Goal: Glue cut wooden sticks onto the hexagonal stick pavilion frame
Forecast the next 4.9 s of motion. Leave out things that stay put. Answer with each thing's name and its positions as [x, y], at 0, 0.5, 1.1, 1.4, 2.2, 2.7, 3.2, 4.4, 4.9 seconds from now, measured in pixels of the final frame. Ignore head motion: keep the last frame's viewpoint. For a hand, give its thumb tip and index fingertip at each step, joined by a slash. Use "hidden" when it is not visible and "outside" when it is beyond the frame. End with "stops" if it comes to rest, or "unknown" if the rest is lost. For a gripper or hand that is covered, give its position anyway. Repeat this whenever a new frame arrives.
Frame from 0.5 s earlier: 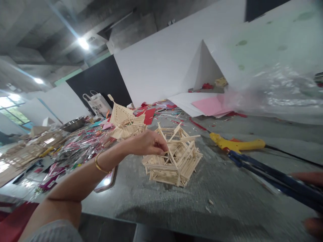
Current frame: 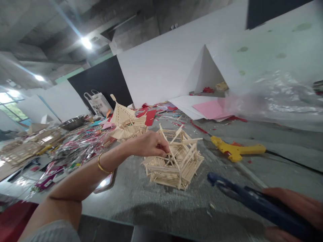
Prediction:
dark blue cutting pliers: hidden [217, 203] [210, 202] [206, 204] [198, 208] [198, 206] [196, 207] [199, 220] [199, 220]

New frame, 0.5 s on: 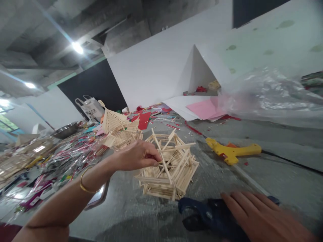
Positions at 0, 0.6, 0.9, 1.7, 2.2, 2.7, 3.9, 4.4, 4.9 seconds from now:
dark blue cutting pliers: [215, 215] [208, 215] [205, 216] [199, 220] [199, 217] [198, 217] [201, 234] stops
left hand: [158, 164]/[161, 165] [158, 163]/[161, 165] [156, 164]/[160, 164] [153, 166]/[159, 166] [153, 164]/[158, 163] [152, 163]/[158, 165] [152, 164]/[158, 166] [151, 163]/[158, 165] [145, 158]/[152, 157]
right hand: [220, 232]/[217, 201] [212, 229]/[209, 197] [211, 236]/[207, 197] [198, 236]/[203, 197] [202, 232]/[202, 198] [201, 234]/[201, 196] [235, 154]/[232, 142] [235, 154]/[219, 150] [237, 152]/[222, 144]

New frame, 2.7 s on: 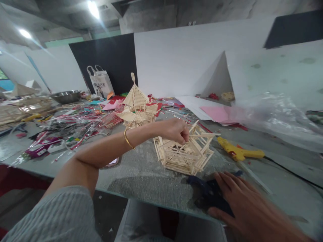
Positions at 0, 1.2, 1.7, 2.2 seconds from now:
dark blue cutting pliers: [210, 192] [218, 200] stops
left hand: [182, 143]/[186, 145] [182, 143]/[186, 146] [181, 143]/[185, 145] [180, 136]/[183, 137]
right hand: [210, 203]/[214, 177] [256, 151]/[249, 143] [243, 155]/[228, 150] [247, 153]/[233, 145]

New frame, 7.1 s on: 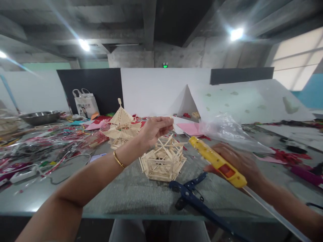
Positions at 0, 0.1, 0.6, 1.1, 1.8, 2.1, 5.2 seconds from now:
yellow hot glue gun: [219, 163] [214, 165] [210, 161] [211, 162] [219, 157] [217, 164] hidden
short wooden stick: [174, 126] [173, 125] [175, 127] [176, 127] [169, 139] hidden hidden
left hand: [175, 120]/[172, 123] [172, 119]/[170, 121] [174, 121]/[172, 125] [174, 122]/[172, 126] [165, 142]/[167, 143] [161, 146]/[162, 148] [162, 151]/[162, 152]
right hand: [205, 165]/[209, 158] [202, 165]/[205, 160] [199, 160]/[202, 158] [199, 163]/[203, 160] [219, 160]/[221, 160] [222, 166]/[219, 167] unknown

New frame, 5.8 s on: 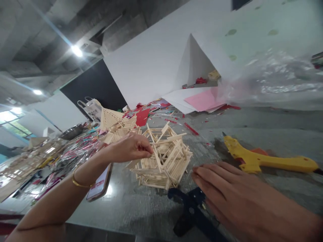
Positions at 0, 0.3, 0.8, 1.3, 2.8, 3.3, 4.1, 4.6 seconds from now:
left hand: [151, 155]/[152, 157] [150, 155]/[151, 157] [149, 155]/[151, 156] [149, 156]/[152, 157] [140, 150]/[148, 150] [146, 116]/[149, 116] [134, 113]/[136, 114] [129, 118]/[137, 116]
right hand: [208, 199]/[191, 181] [202, 199]/[186, 181] [199, 196]/[184, 179] [192, 194]/[179, 179] unknown

